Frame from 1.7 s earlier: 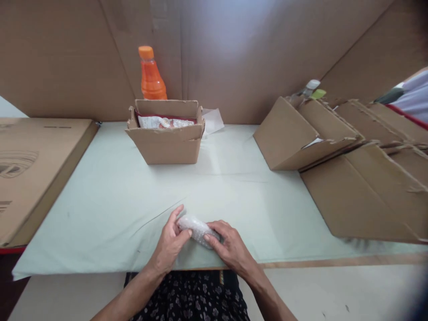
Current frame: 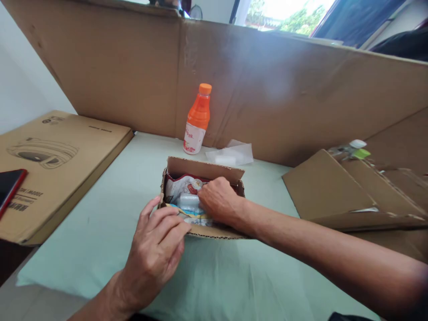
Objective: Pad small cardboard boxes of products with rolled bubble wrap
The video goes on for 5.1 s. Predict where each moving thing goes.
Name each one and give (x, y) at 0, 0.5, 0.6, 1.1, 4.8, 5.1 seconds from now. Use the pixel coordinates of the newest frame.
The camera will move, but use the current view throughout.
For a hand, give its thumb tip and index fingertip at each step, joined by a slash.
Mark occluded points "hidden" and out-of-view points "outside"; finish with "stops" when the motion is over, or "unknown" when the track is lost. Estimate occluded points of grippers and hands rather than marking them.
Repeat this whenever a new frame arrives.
small cardboard box of snack bags: (203, 203) (201, 205) (192, 202) (328, 283) (414, 297) (414, 297)
bubble wrap piece: (189, 202) (200, 204) (200, 204) (200, 204) hidden hidden
left hand: (176, 233)/(192, 226) (165, 229)/(155, 212) (161, 226)/(153, 210) (265, 268)/(257, 237) outside/(251, 318) outside
right hand: (200, 202)/(206, 202) (239, 238)/(239, 220) (220, 232)/(221, 215) outside outside outside

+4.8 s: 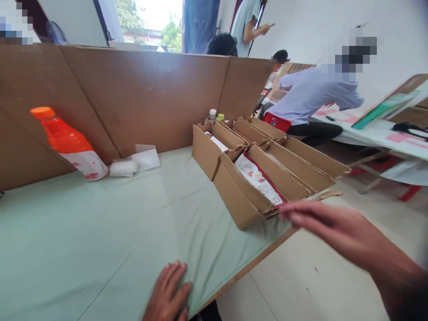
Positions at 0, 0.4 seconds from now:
left hand: (181, 298)/(190, 282) (186, 288)/(193, 277)
right hand: (289, 228)/(272, 233) (255, 160)/(254, 169)

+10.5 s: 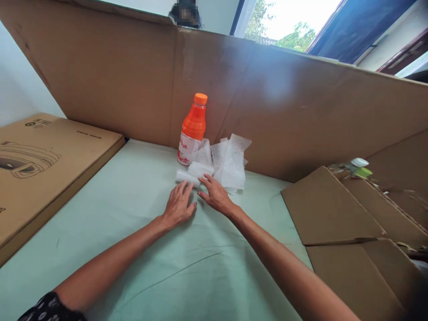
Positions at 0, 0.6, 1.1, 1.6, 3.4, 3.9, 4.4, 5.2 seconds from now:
small cardboard box of snack bags: (364, 281) (364, 281) outside (195, 269) hidden (203, 190) (213, 189) (213, 189)
bubble wrap piece: (201, 170) (200, 172) (200, 172) (200, 172) (200, 172) (200, 172) (251, 225) (190, 279)
left hand: (191, 201)/(191, 185) (190, 220)/(187, 205) (206, 310)/(213, 284) (156, 302)/(146, 262) unknown
right hand: (201, 193)/(197, 179) (249, 271)/(244, 254) outside outside (301, 267)/(299, 255) (223, 216)/(224, 204) (247, 225)/(252, 211) (228, 249)/(229, 226)

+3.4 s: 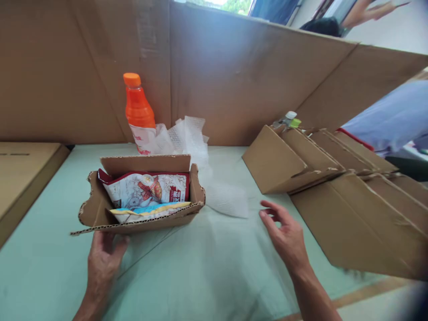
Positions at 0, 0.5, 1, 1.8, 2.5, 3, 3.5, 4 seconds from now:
bubble wrap piece: (226, 194) (226, 194) (219, 193) (167, 258) (171, 279) (172, 279) (161, 278) (160, 258)
right hand: (255, 210)/(255, 202) (189, 193)/(189, 182) (213, 193)/(216, 179) (195, 219)/(194, 200) (197, 219)/(191, 207) (169, 219)/(163, 206) outside (181, 291)/(176, 272)

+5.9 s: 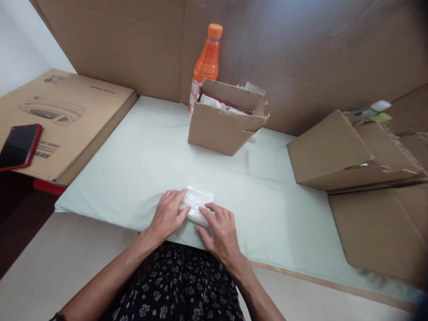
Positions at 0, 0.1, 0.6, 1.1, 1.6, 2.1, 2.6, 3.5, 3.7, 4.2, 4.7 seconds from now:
small cardboard box of snack bags: (226, 120) (226, 120) (226, 120) (226, 120) (229, 122) (229, 122) (235, 136) (148, 131) (98, 98) (96, 71) (96, 66)
bubble wrap piece: (197, 205) (196, 202) (195, 212) (265, 126) (219, 123) (222, 118) (222, 118) (222, 118) (222, 118) hidden hidden
left hand: (185, 206)/(189, 192) (186, 204)/(185, 188) (192, 210)/(187, 187) (211, 118)/(222, 103) (212, 121)/(219, 122) (198, 125)/(188, 110) (205, 167)/(192, 148) (136, 162)/(102, 134) (109, 135)/(56, 112) (106, 99)/(62, 75) (141, 125)/(119, 110)
right hand: (200, 221)/(198, 207) (200, 218)/(198, 205) (201, 219)/(199, 203) (274, 140)/(271, 134) (224, 120)/(223, 121) (271, 127)/(269, 127) (258, 148)/(257, 144) (174, 136)/(178, 127) (138, 108)/(141, 90) (149, 146)/(142, 138) (158, 143)/(152, 138)

